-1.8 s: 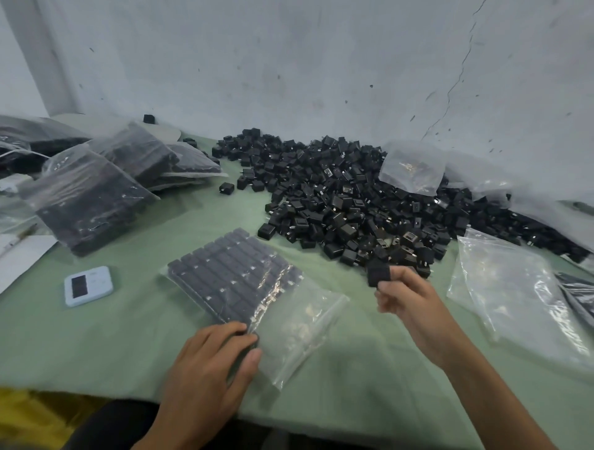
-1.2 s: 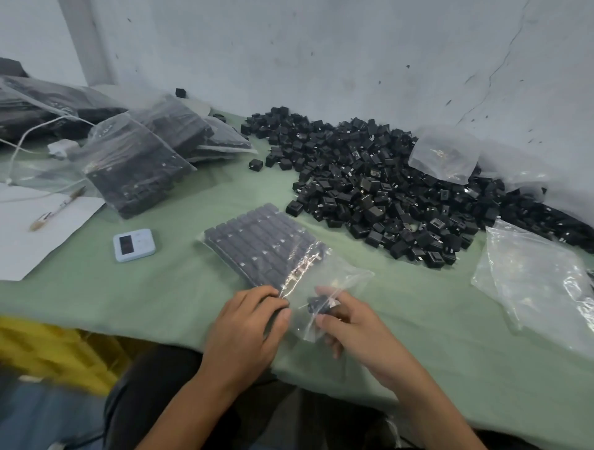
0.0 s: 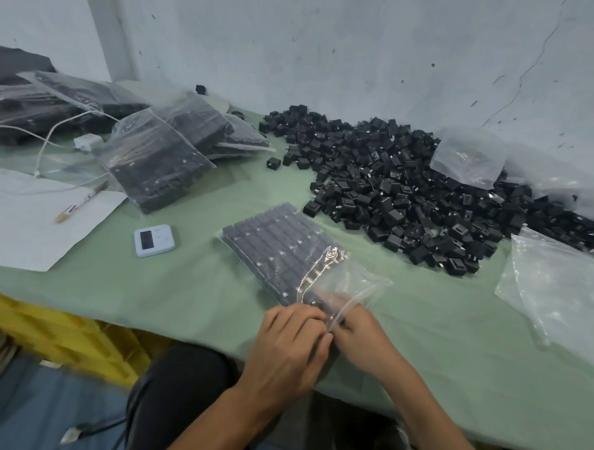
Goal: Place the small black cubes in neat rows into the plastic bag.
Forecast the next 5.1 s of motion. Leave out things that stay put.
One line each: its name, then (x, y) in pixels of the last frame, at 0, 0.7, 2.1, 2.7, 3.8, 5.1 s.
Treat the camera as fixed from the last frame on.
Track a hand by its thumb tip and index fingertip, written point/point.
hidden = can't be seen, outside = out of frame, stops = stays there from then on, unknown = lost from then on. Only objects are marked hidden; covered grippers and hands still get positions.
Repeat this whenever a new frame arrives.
small black cube: hidden hidden hidden (372, 245) (339, 314) (314, 295)
left hand: (326, 332)/(321, 334) (329, 335)/(323, 323) (329, 317)/(320, 309) (325, 318)/(320, 302) (335, 349)/(315, 302) (319, 335)/(317, 332)
right hand: (320, 318)/(304, 303) (317, 323)/(306, 295) (357, 189)/(372, 177) (366, 228)/(374, 221) (335, 309)/(335, 301) (323, 296)/(316, 283)

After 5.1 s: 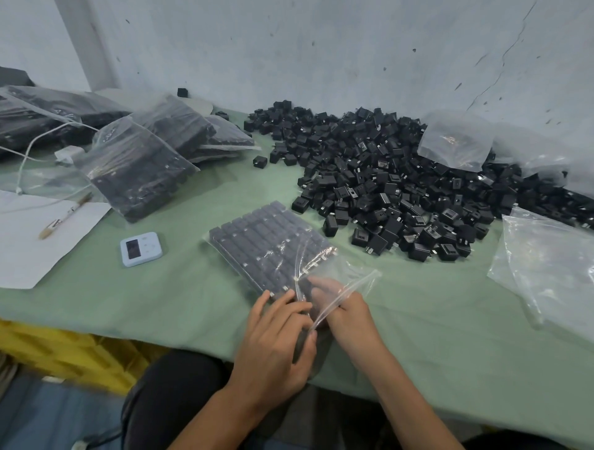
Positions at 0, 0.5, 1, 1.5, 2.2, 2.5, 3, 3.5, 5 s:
small black cube: (377, 245) (377, 245) (377, 245) (377, 245) (395, 241) (424, 289) (333, 308) (319, 281) hidden
left hand: (311, 331)/(309, 329) (312, 334)/(308, 331) (331, 339)/(308, 288) (335, 344)/(311, 292) (334, 344)/(310, 292) (334, 344)/(310, 294) (323, 330)/(322, 290) (317, 324)/(322, 291) (329, 312)/(324, 288)
right hand: (314, 291)/(307, 279) (311, 290)/(307, 279) (312, 284)/(302, 285) (333, 314)/(312, 303) (394, 244)/(384, 242) (433, 274)/(417, 275) (332, 316)/(324, 297) (324, 283)/(319, 263) (392, 260)/(379, 258)

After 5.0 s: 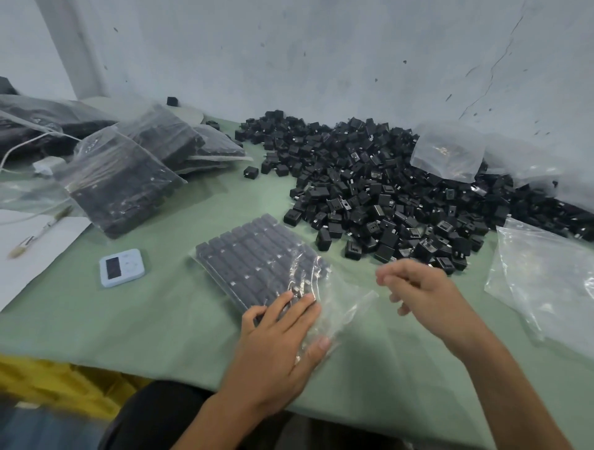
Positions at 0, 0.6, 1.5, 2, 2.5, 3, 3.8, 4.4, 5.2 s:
small black cube: (354, 250) (370, 278) (342, 312) hidden hidden hidden hidden hidden hidden
small black cube: (324, 239) (324, 239) (324, 239) (324, 239) (324, 239) (324, 239) (394, 332) hidden hidden
left hand: (323, 336)/(318, 308) (316, 338)/(318, 311) (309, 330)/(319, 305) (315, 329)/(328, 299) (318, 313)/(323, 294) (332, 316)/(326, 301) (340, 328)/(329, 303) (335, 301)/(336, 276) (339, 309)/(340, 279)
right hand: (388, 278)/(375, 276) (376, 270)/(369, 267) (333, 315)/(330, 316) (322, 299)/(312, 286) (322, 292)/(321, 292) (354, 245)/(347, 240) (399, 354)/(389, 330) (334, 304)/(330, 311) (328, 300)/(326, 273)

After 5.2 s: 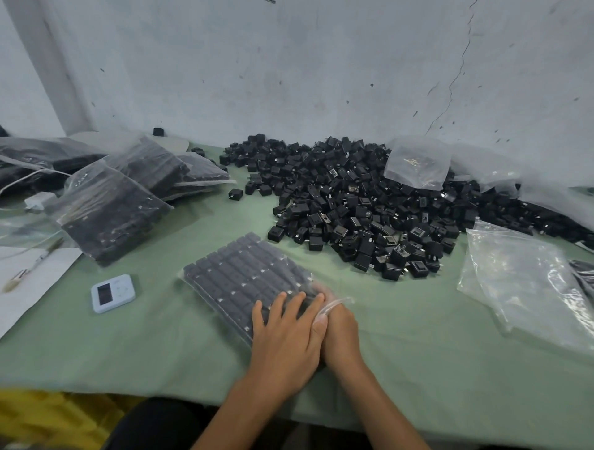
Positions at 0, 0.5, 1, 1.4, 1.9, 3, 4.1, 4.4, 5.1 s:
small black cube: hidden hidden hidden (364, 248) (387, 270) (334, 302) (338, 305) (337, 310) (336, 320)
left hand: (317, 314)/(319, 287) (328, 314)/(320, 282) (327, 316)/(321, 284) (324, 315)/(319, 283) (324, 319)/(320, 285) (324, 296)/(337, 281) (328, 304)/(337, 282) (330, 303)/(337, 281) (302, 359)/(304, 328)
right hand: (310, 309)/(307, 284) (309, 303)/(303, 298) (382, 279)/(374, 269) (360, 252)/(365, 235) (387, 275)/(384, 265) (325, 304)/(326, 305) (332, 304)/(332, 312) (334, 305)/(331, 308) (324, 317)/(334, 315)

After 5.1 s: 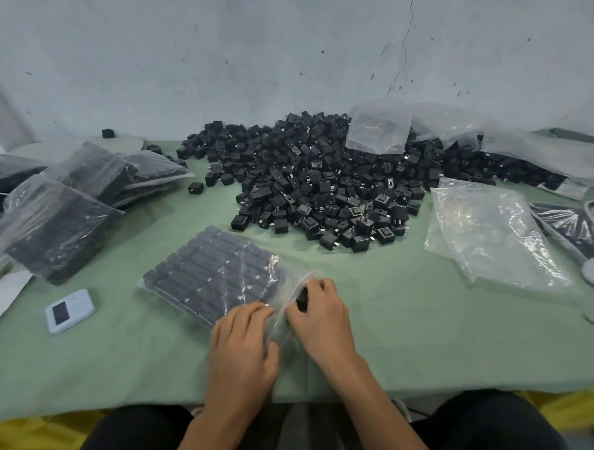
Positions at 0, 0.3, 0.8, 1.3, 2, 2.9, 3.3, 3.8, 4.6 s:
clear zip bag with rows of black cubes: (226, 287) (226, 286) (230, 286) (250, 291) (260, 295) (270, 278) (273, 276) (277, 276) (278, 284)
small black cube: hidden hidden hidden hidden hidden hidden hidden (375, 222) (300, 341)
left hand: (269, 344)/(270, 313) (279, 323)/(276, 298) (299, 292)/(305, 295) (314, 305)/(322, 305) (337, 309)/(337, 313) (350, 282)/(353, 283) (347, 283)/(346, 290) (338, 345)/(328, 310) (311, 359)/(318, 333)
right hand: (290, 299)/(300, 295) (287, 301)/(286, 283) (301, 289)/(305, 288) (320, 297)/(330, 294) (339, 299)/(336, 296) (348, 278)/(352, 282) (366, 269)/(358, 257) (367, 224)/(369, 212) (304, 348)/(298, 329)

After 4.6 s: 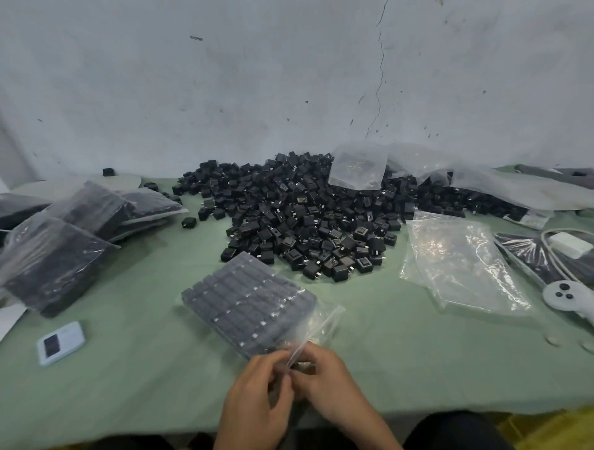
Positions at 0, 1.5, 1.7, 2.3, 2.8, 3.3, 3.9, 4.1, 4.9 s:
small black cube: (281, 367) (265, 374) (263, 375) (265, 373) (264, 373) (265, 374) (264, 374) hidden hidden
small black cube: hidden hidden hidden (344, 262) (363, 279) (316, 377) (279, 365) (277, 364) (273, 361)
left hand: (290, 383)/(296, 358) (268, 391)/(272, 387) (258, 386)/(260, 364) (268, 385)/(268, 364) (266, 385)/(266, 363) (273, 395)/(266, 365) (275, 398)/(266, 360) (275, 394)/(268, 360) (271, 386)/(272, 365)
right hand: (285, 374)/(279, 356) (272, 369)/(259, 356) (283, 375)/(254, 360) (339, 267)/(334, 259) (366, 271)/(360, 271) (304, 377)/(304, 370) (281, 364)/(274, 355) (285, 367)/(273, 356) (317, 360)/(300, 354)

